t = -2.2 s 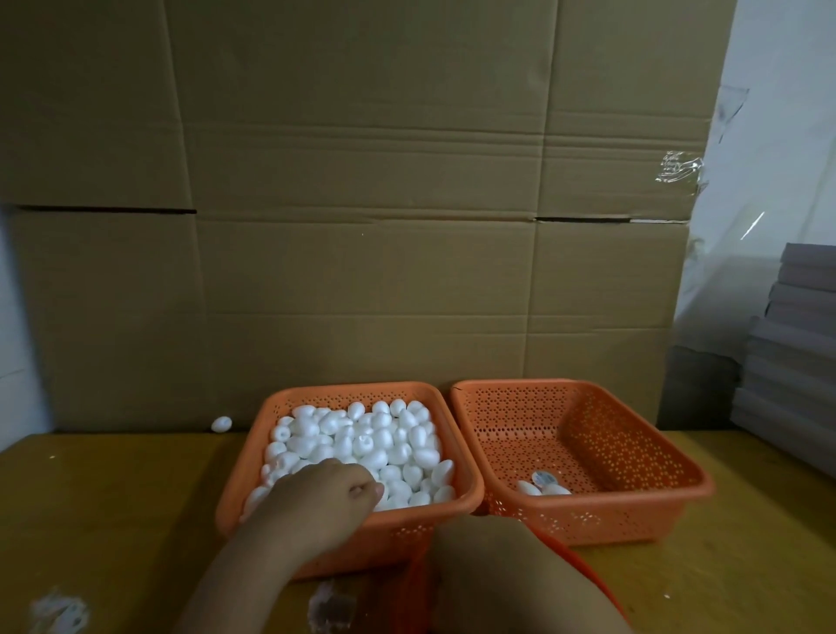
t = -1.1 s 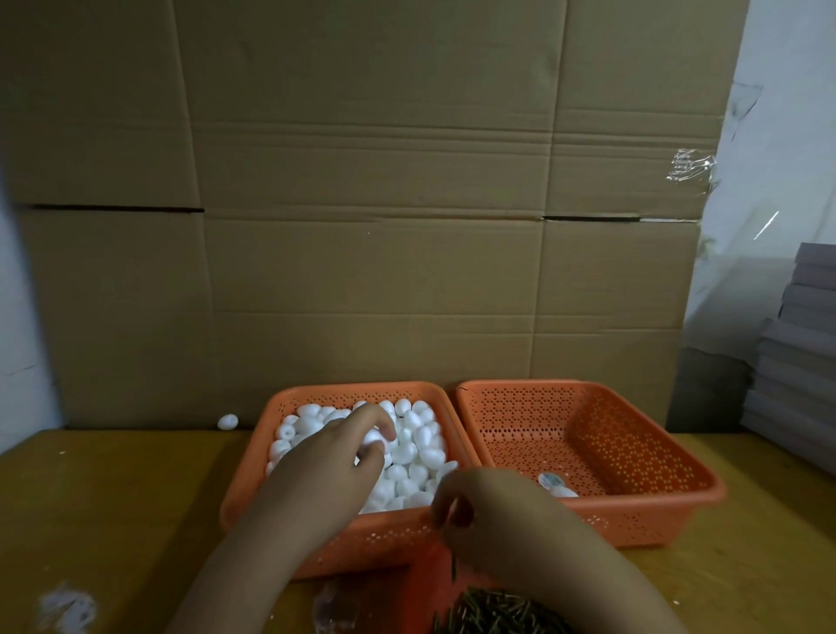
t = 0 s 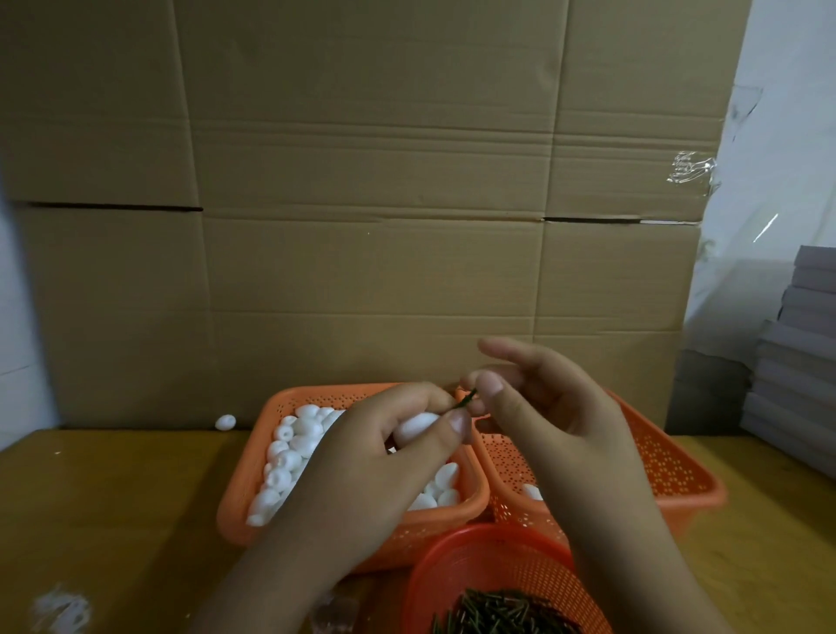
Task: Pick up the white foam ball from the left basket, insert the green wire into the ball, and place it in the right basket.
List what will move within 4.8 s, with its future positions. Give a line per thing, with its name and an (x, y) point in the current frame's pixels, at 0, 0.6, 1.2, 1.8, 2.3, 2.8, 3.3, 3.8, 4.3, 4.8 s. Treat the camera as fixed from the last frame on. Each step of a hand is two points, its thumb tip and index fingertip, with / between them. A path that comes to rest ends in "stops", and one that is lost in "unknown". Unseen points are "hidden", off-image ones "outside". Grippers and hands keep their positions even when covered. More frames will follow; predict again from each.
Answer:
white foam ball: (417, 427) (419, 388) (422, 365) (399, 361) (396, 357) (404, 365) (417, 381) (413, 377) (410, 370) (433, 375)
short green wire: (464, 400) (523, 363) (499, 374) (493, 378) (489, 379) (481, 383) (431, 405) (456, 384) (446, 388) (452, 400)
left hand: (475, 402)/(474, 445) (443, 392)/(467, 361) (409, 361)/(416, 343) (384, 378)/(410, 321) (387, 354)/(412, 333) (385, 354)/(418, 347) (400, 357)/(439, 346) (399, 366)/(439, 383) (390, 359)/(424, 386) (421, 360)/(450, 378)
right hand: (481, 388)/(471, 353) (535, 362)/(500, 357) (509, 381)/(470, 362) (501, 384)/(461, 367) (494, 387)/(454, 371) (489, 393)/(448, 378) (428, 416)/(426, 402) (462, 398)/(464, 385) (454, 399)/(456, 384) (447, 402)/(461, 398)

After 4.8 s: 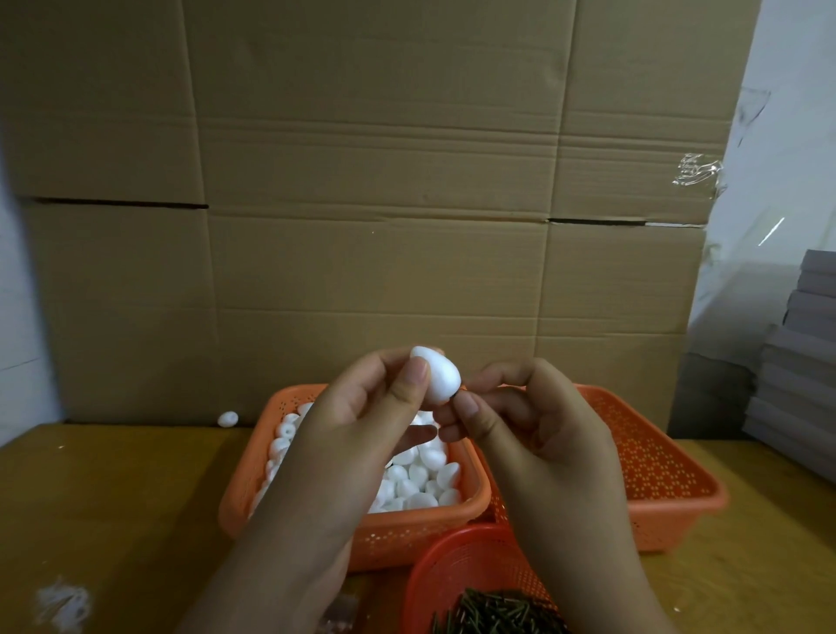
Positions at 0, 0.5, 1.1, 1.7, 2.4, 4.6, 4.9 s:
white foam ball: (436, 374) (420, 363) (442, 374) (437, 369) (439, 369) (608, 493) (608, 493)
left hand: (425, 359)/(454, 376) (406, 356)/(438, 367) (440, 364)/(450, 359) (427, 370)/(457, 379) (445, 367)/(457, 362) unknown
right hand: (451, 401)/(465, 397) (443, 408)/(442, 401) (447, 410)/(425, 425) stops

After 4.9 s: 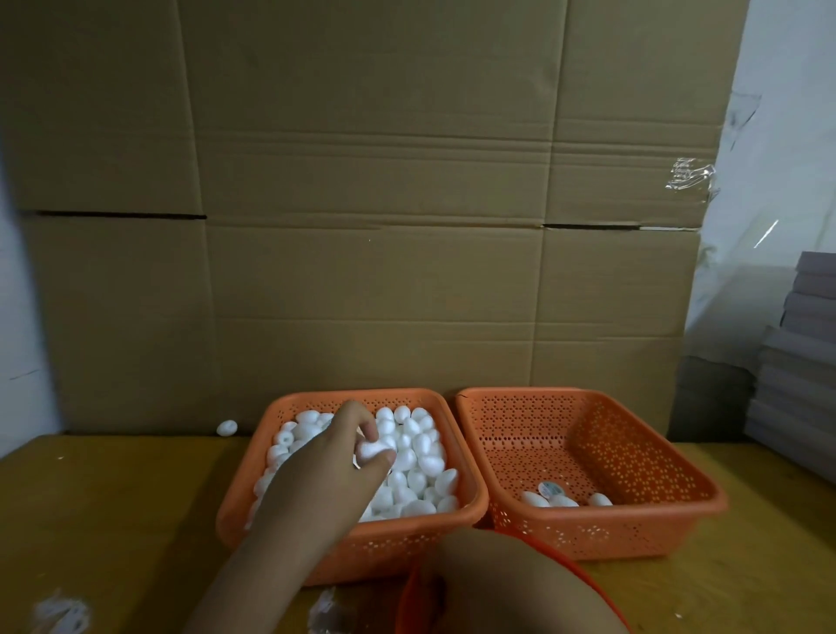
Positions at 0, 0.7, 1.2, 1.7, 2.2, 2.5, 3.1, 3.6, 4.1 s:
white foam ball: hidden (369, 382) (403, 372) (402, 391) (430, 398) (416, 399) (378, 379) (393, 377) (405, 394)
short green wire: hidden (471, 584) (473, 584) (473, 583) (473, 584) (471, 584) (472, 585) (459, 553) (478, 416)

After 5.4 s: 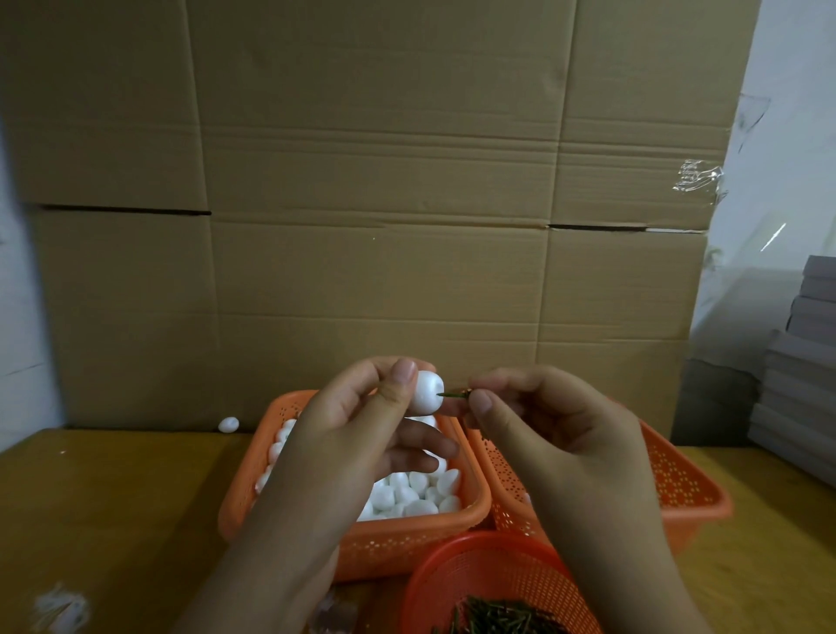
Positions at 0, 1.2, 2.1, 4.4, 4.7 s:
white foam ball: (423, 392) (437, 397) (455, 357) hidden (620, 502)
left hand: (412, 367)/(445, 381) (442, 382)/(461, 370) (460, 403)/(468, 379) (388, 456)/(393, 463) unknown
right hand: (466, 405)/(466, 388) (458, 415)/(466, 395) (467, 392)/(422, 417) (533, 461)/(517, 438) unknown

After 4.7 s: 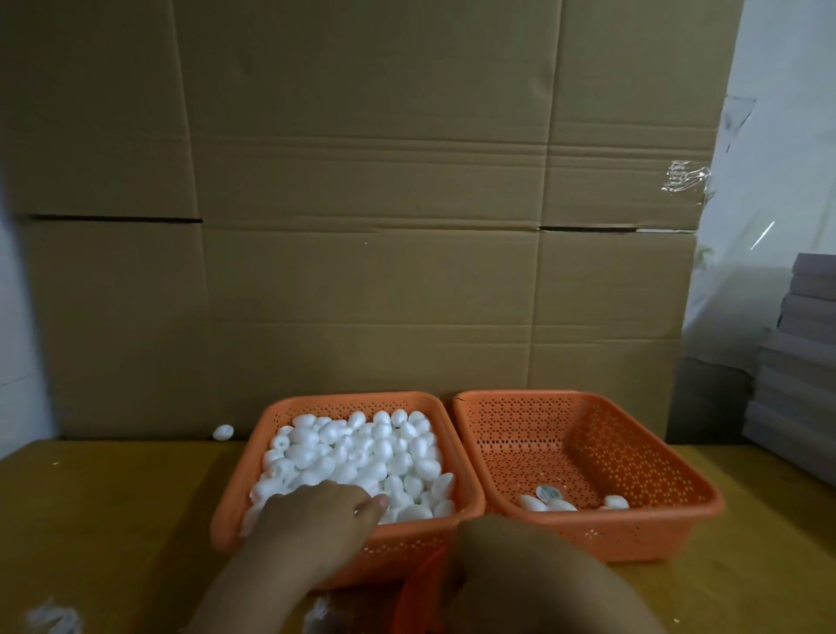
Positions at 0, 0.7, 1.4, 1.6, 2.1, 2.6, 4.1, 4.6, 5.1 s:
white foam ball: hidden hidden hidden hidden (382, 423) (386, 394) (415, 395) (400, 394) (421, 395)

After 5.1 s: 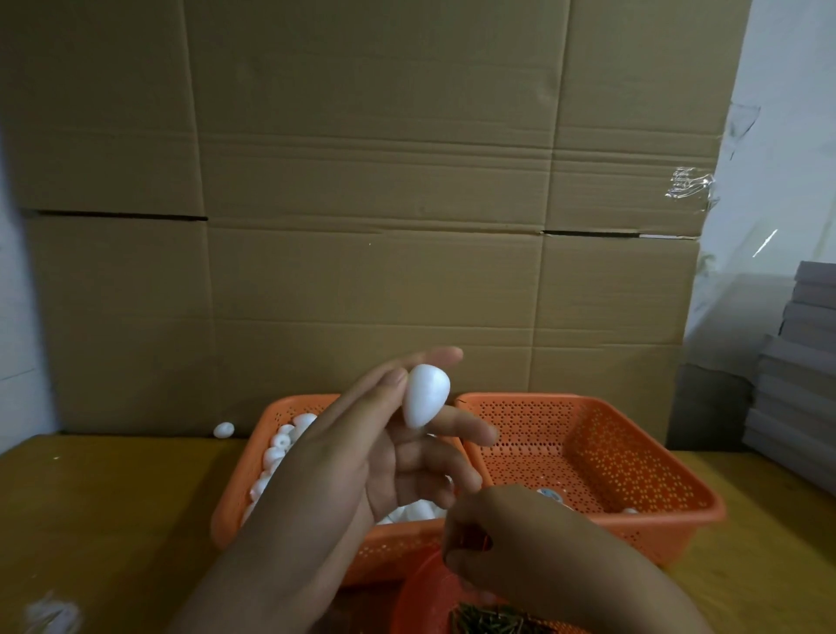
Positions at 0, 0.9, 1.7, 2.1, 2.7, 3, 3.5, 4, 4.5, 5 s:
white foam ball: (426, 395) (427, 408) (432, 392) (419, 393) (420, 392) (432, 411) (453, 386) (437, 380) (444, 385) (423, 373)
short green wire: hidden hidden hidden (469, 394) (470, 401) (468, 419) hidden hidden hidden (434, 414)
left hand: (401, 371)/(465, 362) (463, 404)/(466, 409) (447, 408)/(441, 356) (451, 414)/(436, 363) (465, 410)/(437, 369) (470, 433)/(456, 395) (457, 398)/(449, 332) (438, 395)/(447, 356) (447, 395)/(455, 360) (419, 381)/(439, 365)
right hand: (445, 541)/(433, 550) (443, 539)/(430, 539) (443, 514)/(434, 521) (491, 406)/(463, 402) (482, 411)/(488, 398) (463, 423)/(480, 415) (475, 407)/(470, 402) (445, 425)/(427, 437) stops

